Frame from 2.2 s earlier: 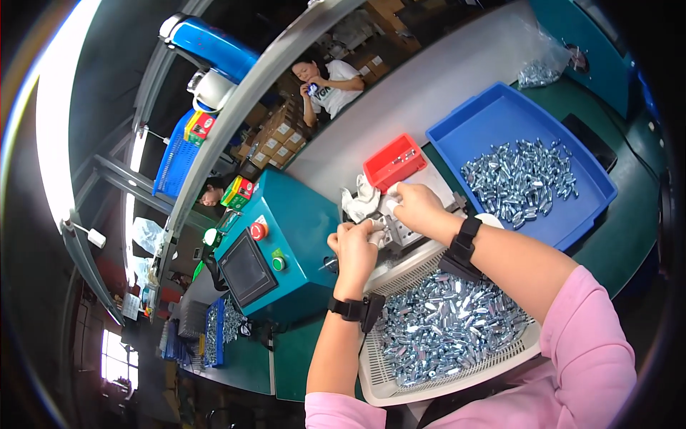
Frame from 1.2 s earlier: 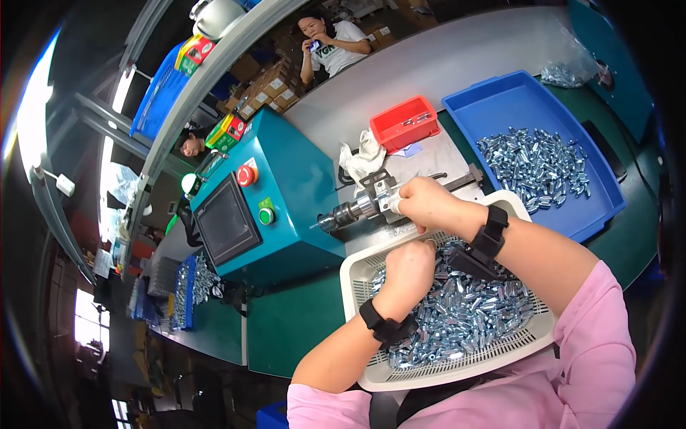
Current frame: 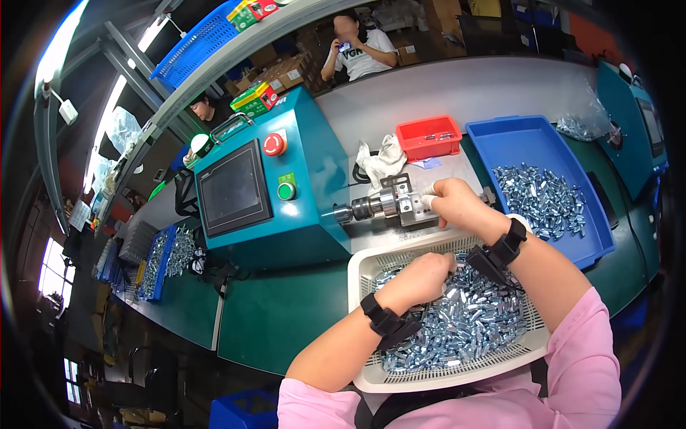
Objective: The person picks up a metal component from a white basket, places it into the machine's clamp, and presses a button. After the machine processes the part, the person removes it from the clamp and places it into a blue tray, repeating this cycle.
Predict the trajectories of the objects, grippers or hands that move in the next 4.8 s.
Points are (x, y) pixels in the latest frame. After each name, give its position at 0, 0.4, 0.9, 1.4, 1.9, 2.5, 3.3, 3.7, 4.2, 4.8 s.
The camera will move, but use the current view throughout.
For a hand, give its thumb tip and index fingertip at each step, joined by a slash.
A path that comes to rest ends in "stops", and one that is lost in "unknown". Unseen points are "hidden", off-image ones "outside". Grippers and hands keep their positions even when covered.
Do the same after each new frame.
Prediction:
sliding metal clamp with black lever: (415, 208) (429, 205) (436, 206) (435, 201) (429, 199) (413, 196) (413, 207) (413, 209) (414, 200) (434, 204)
left hand: (443, 279)/(449, 271) (457, 280)/(465, 270) (452, 273)/(462, 262) (437, 248)/(443, 234) (403, 198)/(401, 193) (435, 266)/(434, 259) (438, 288)/(441, 280) (444, 280)/(447, 272) (450, 275)/(449, 266) (447, 274)/(448, 267)
right hand: (429, 203)/(427, 205) (419, 202)/(432, 197) (512, 167)/(525, 164) (430, 176)/(431, 175) (429, 179)/(426, 173) (425, 201)/(426, 204) (420, 219)/(418, 224) (423, 210)/(423, 214) (417, 205)/(429, 200) (478, 159)/(496, 161)

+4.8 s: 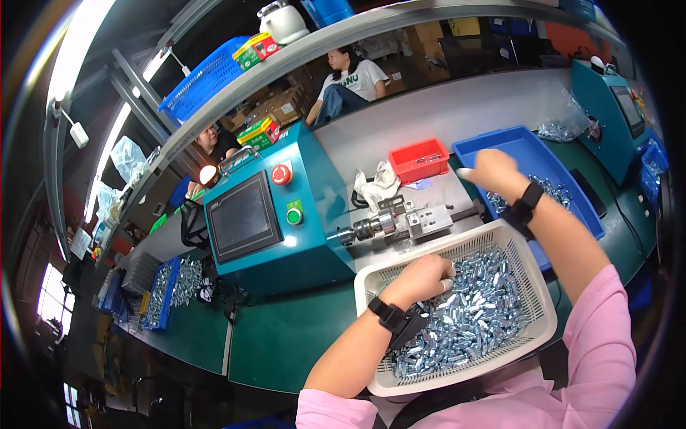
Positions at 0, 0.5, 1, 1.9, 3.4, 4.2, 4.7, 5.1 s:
sliding metal clamp with black lever: (429, 221) (431, 223) (420, 221) (406, 225) (419, 222) stops
left hand: (447, 284)/(448, 278) (427, 245)/(429, 234) (399, 221)/(397, 213) (444, 292)/(441, 282) (448, 281)/(449, 272) (446, 283)/(448, 276) (403, 218)/(400, 211) (398, 219)/(396, 215)
right hand: (465, 176)/(483, 175) (429, 190)/(423, 192) (419, 192)/(414, 194) (417, 239)/(417, 242) (414, 212)/(426, 205) (420, 200)/(418, 205) (419, 197)/(417, 198) (414, 197)/(412, 197)

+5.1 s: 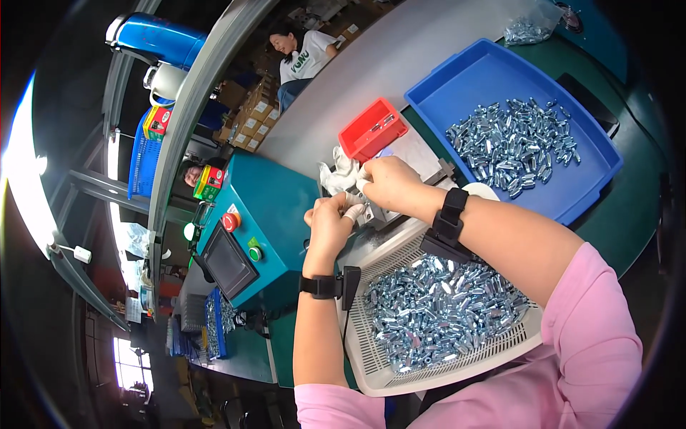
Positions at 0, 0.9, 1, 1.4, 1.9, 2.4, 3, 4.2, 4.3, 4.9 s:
sliding metal clamp with black lever: (378, 208) (367, 217) (367, 217) (367, 218) (377, 211) (391, 203) (393, 201) (381, 207) stops
left hand: (360, 211)/(357, 207) (421, 279)/(419, 273) (427, 279)/(426, 271) (428, 279)/(433, 269) (432, 262)/(433, 252) (437, 262)/(436, 250) (433, 256)/(434, 246) (362, 210)/(356, 204) stops
right hand: (366, 185)/(367, 181) (381, 224)/(381, 230) (383, 225)/(383, 233) (384, 219)/(379, 223) (388, 198)/(394, 200) (372, 191)/(387, 173) (365, 149)/(381, 145) (371, 178)/(365, 172) (371, 180)/(366, 174) (373, 184)/(371, 180)

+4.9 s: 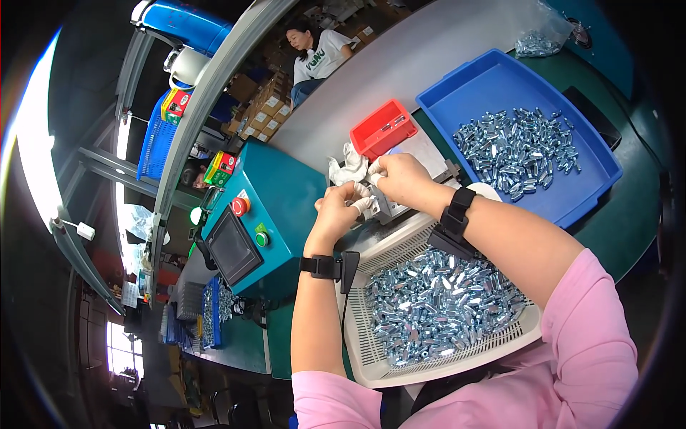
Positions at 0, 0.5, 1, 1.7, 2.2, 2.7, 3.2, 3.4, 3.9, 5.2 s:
sliding metal clamp with black lever: (387, 204) (382, 203) (370, 213) (369, 212) (379, 205) (395, 202) (395, 202) (395, 202) (393, 196) (370, 214)
left hand: (369, 202)/(365, 197) (404, 257)/(401, 248) (426, 276)/(420, 272) (432, 268)/(428, 260) (436, 263)/(432, 250) (434, 262)/(434, 250) (430, 262)/(430, 249) (428, 262)/(430, 250) (369, 203)/(367, 195) (427, 278)/(425, 273)
right hand: (380, 179)/(379, 176) (384, 184)/(388, 183) (387, 220)/(387, 226) (387, 216)/(388, 217) (382, 208)/(395, 205) (461, 126)/(477, 114) (298, 164)/(338, 165) (356, 138)/(373, 150) (379, 172)/(382, 175) (378, 216)/(389, 221)

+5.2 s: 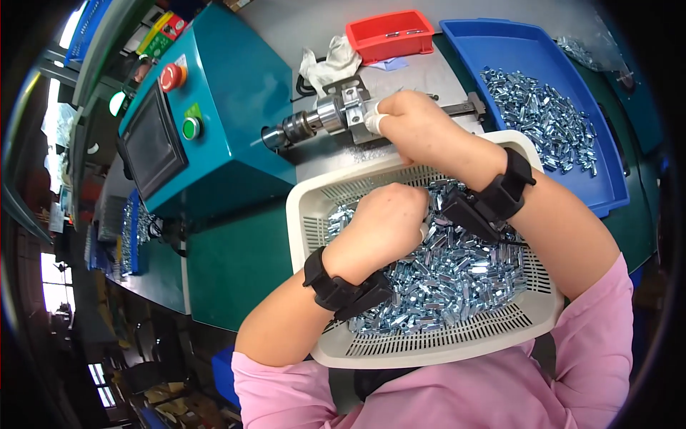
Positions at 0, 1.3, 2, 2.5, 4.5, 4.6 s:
sliding metal clamp with black lever: (363, 118) (396, 106) (406, 108) (401, 110) (366, 119) (365, 118)
left hand: (416, 223)/(413, 215) (435, 192)/(443, 186) (429, 191)/(442, 185) (418, 190)/(427, 178) (417, 223)/(410, 209) (417, 222)/(410, 208)
right hand: (375, 124)/(385, 136) (386, 95)/(398, 106) (488, 66)/(513, 69) (396, 67)/(398, 79) (383, 128)/(376, 137) (383, 128)/(376, 137)

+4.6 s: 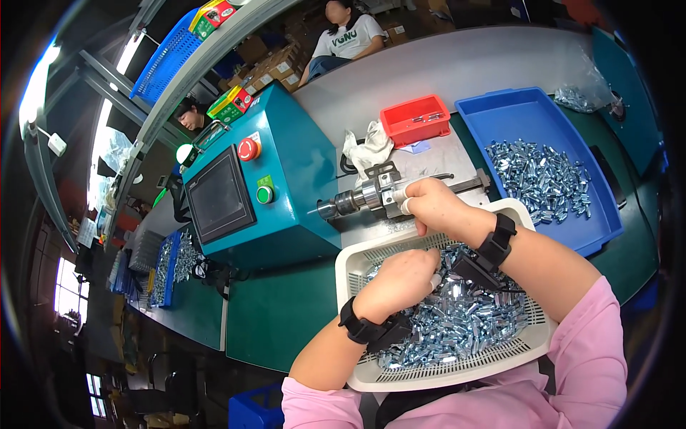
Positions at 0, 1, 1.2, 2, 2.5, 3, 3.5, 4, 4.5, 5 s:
sliding metal clamp with black lever: (394, 198) (421, 193) (428, 189) (420, 193) (415, 189) (400, 188) (395, 198) (392, 197) (397, 198) (417, 197)
left hand: (434, 280)/(429, 269) (443, 266)/(446, 253) (445, 266)/(449, 252) (413, 219)/(415, 208) (386, 190)/(382, 184) (434, 267)/(427, 260) (438, 273)/(436, 264) (439, 267)/(442, 260) (440, 259)/(446, 252) (441, 256)/(446, 247)
right hand: (408, 206)/(402, 213) (406, 171)/(423, 161) (488, 136)/(503, 131) (413, 162)/(413, 163) (404, 160)/(404, 160) (410, 186)/(414, 191) (409, 205)/(412, 216) (411, 205)/(413, 210) (409, 189)/(417, 195) (458, 142)/(475, 135)

